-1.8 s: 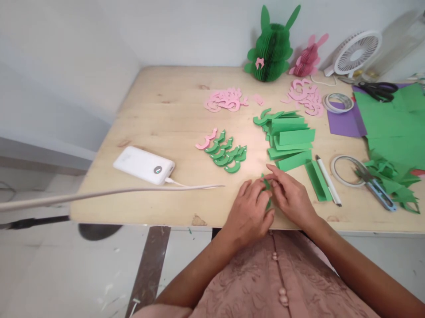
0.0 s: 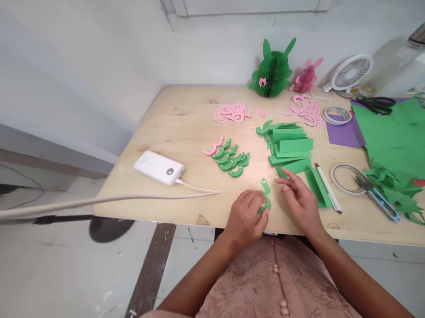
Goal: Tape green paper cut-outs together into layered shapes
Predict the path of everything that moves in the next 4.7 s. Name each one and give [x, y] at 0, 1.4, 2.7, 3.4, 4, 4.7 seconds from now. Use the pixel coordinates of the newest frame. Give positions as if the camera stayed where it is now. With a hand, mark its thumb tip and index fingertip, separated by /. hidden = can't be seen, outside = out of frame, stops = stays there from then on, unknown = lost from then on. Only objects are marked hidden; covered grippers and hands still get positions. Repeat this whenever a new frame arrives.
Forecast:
small white tape piece: hidden [253, 191] [271, 202] stops
left hand: [266, 211]/[270, 208] [258, 196]/[252, 192] [269, 211]/[273, 203] [269, 211]/[274, 202] [267, 214]/[275, 205] [262, 211]/[268, 204]
right hand: [284, 188]/[281, 171] [277, 202]/[271, 193] [273, 205]/[270, 206] [273, 201]/[272, 205] [273, 204]/[272, 208] [276, 204]/[276, 208]

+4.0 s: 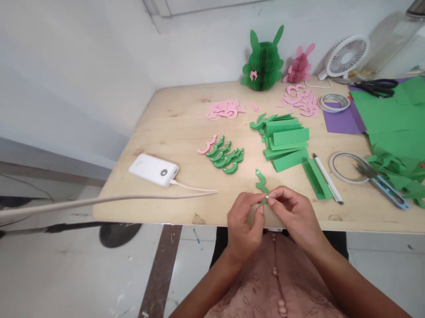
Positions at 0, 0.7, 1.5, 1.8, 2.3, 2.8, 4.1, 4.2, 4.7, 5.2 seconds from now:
left hand: [261, 208]/[269, 199] [257, 206]/[262, 198] [262, 204]/[263, 203] [263, 204]/[264, 202] [255, 201]/[261, 193] stops
right hand: [267, 199]/[267, 202] [270, 198]/[271, 202] [268, 190]/[268, 193] stops

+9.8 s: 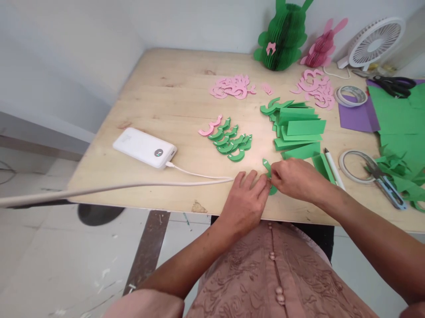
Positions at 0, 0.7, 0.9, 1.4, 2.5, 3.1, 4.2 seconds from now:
left hand: [263, 195]/[269, 183] [264, 195]/[272, 182] [264, 194]/[273, 181] [261, 192]/[271, 177] [262, 189]/[260, 196] [259, 189]/[256, 199] [324, 210]/[309, 213]
right hand: [276, 175]/[280, 182] [285, 188]/[280, 186] [282, 195]/[273, 189] [282, 197]/[272, 189] [292, 195]/[288, 198] [351, 197]/[345, 195] [371, 182]/[377, 178]

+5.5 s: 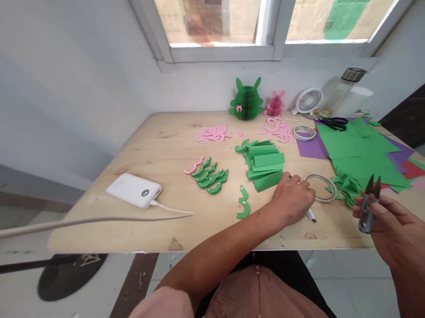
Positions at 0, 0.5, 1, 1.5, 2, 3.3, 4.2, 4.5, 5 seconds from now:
blue-handled thread snips: [369, 205] [368, 210] [363, 211] [363, 189] [361, 187] [353, 194] [349, 193] [351, 195] [368, 204]
thin white tape roll: [321, 188] [322, 189] [325, 179] [322, 184] [321, 184] [323, 181] [321, 182] stops
left hand: [307, 196]/[305, 200] [318, 195]/[315, 200] [323, 194]/[322, 195] [320, 199]/[320, 200] [321, 200]/[322, 201] [316, 190]/[330, 180] [317, 192]/[331, 182] [317, 193]/[332, 183] [316, 190]/[329, 182]
right hand: [367, 204]/[371, 198] [363, 208]/[369, 202] [358, 209]/[361, 201] [350, 193]/[354, 185] [340, 186]/[343, 187] [354, 197]/[340, 198] [348, 197]/[335, 197] [348, 198]/[338, 198] [355, 206]/[353, 199]

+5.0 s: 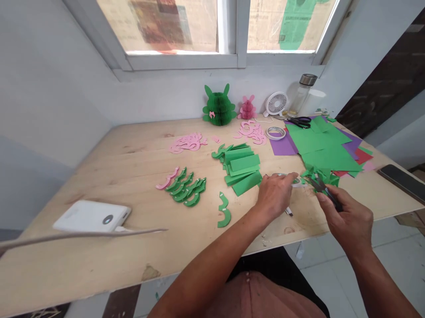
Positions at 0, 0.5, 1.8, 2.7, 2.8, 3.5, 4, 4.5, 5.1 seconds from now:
blue-handled thread snips: [327, 193] [315, 197] [298, 202] [308, 196] [302, 194] [302, 201] stops
small white tape piece: hidden hidden [270, 195] [248, 225] [245, 224] [240, 243] [240, 243] [241, 243] [245, 227]
left hand: [288, 186]/[298, 176] [284, 185]/[291, 183] [270, 195]/[269, 199] [249, 220]/[245, 224] [246, 223]/[242, 226] [240, 242]/[227, 233] [239, 244]/[227, 234] [231, 244]/[225, 234] [218, 232]/[226, 225]
right hand: [319, 195]/[318, 189] [308, 200]/[310, 193] [294, 207]/[297, 197] [307, 196]/[309, 186] [304, 201]/[302, 194] [242, 243]/[235, 245] [241, 244]/[239, 246] [243, 241]/[243, 247] [250, 230]/[247, 226]

